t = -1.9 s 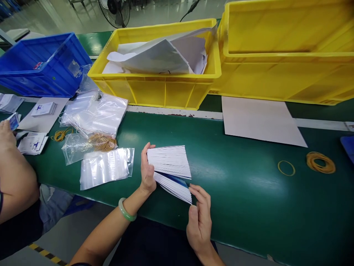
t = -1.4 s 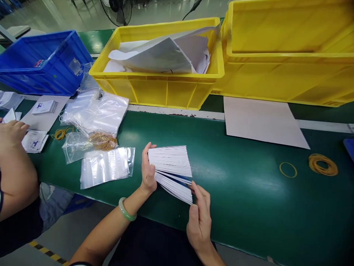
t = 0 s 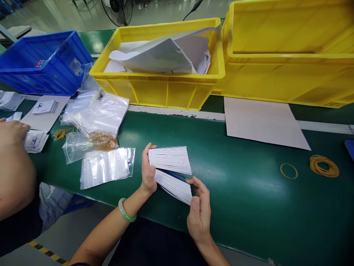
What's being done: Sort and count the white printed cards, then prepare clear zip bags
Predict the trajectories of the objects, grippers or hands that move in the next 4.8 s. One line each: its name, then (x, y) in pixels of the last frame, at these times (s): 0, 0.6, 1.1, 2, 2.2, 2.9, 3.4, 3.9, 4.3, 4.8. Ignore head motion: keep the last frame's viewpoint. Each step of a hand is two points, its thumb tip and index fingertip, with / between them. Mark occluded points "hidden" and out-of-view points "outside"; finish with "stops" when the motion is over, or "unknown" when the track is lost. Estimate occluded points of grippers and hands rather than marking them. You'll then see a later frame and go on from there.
stack of white printed cards: (174, 187) (173, 187) (173, 185) (173, 183) (173, 183) (173, 182) (173, 182) (172, 180) stops
right hand: (194, 196)/(192, 178) (195, 192)/(194, 173) (194, 192)/(194, 171) (193, 192)/(189, 174) (193, 190)/(192, 167) (193, 190)/(190, 169) (193, 188)/(189, 168) (190, 186)/(188, 167) (188, 184)/(189, 162) (188, 181)/(191, 158)

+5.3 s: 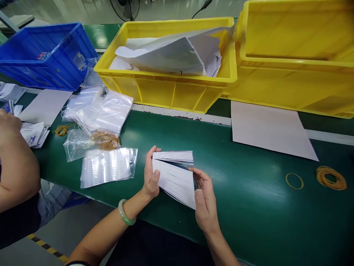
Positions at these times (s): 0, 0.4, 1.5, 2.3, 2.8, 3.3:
stack of white printed cards: (176, 183) (176, 184) (176, 183) (176, 182) (179, 179) (170, 139)
stack of white printed cards: (173, 157) (173, 156) (173, 156) (174, 154) (177, 159) (167, 137)
left hand: (156, 170)/(155, 147) (156, 170)/(155, 147) (156, 170)/(155, 148) (157, 170)/(156, 148) (156, 149)/(159, 141) unknown
right hand: (196, 189)/(194, 167) (198, 186)/(193, 167) (198, 179)/(193, 160) (199, 172)/(194, 157) (198, 178)/(198, 159) (170, 149)/(177, 114)

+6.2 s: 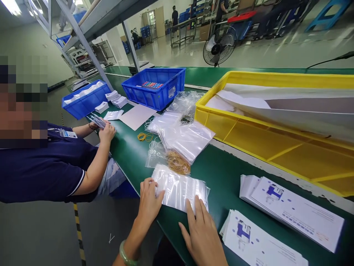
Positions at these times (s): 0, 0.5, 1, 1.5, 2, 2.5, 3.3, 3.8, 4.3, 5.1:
stack of clear zip bags: (180, 190) (181, 190) (180, 191) (180, 191) (181, 194) (181, 194) (186, 194) (184, 196) (187, 198) (189, 198)
left hand: (160, 190)/(159, 188) (160, 192)/(159, 193) (163, 195)/(163, 199) (167, 191)/(163, 194) (190, 219)/(184, 221) (160, 189)/(149, 178) (166, 192)/(165, 188) (166, 191)/(156, 177) (167, 190)/(154, 177) (177, 199)/(172, 189)
right hand: (183, 219)/(186, 200) (182, 219)/(187, 197) (182, 218)/(187, 199) (186, 219)/(193, 197) (221, 215)/(203, 208) unknown

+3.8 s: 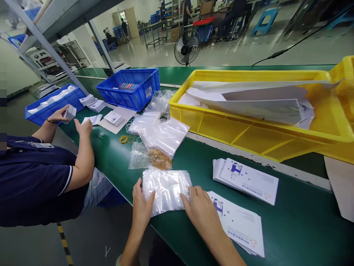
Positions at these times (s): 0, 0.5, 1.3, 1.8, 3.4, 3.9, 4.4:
stack of clear zip bags: (167, 191) (169, 191) (171, 191) (142, 182) (199, 188) stops
single clear zip bag: hidden hidden hidden hidden (199, 159) (214, 184) (239, 223)
left hand: (151, 189)/(141, 178) (152, 188)/(139, 178) (161, 194)/(157, 186) (152, 199)/(151, 184) (190, 162)/(191, 166) unknown
right hand: (183, 193)/(185, 195) (188, 187)/(190, 195) (164, 197)/(161, 196) (150, 210)/(147, 183) unknown

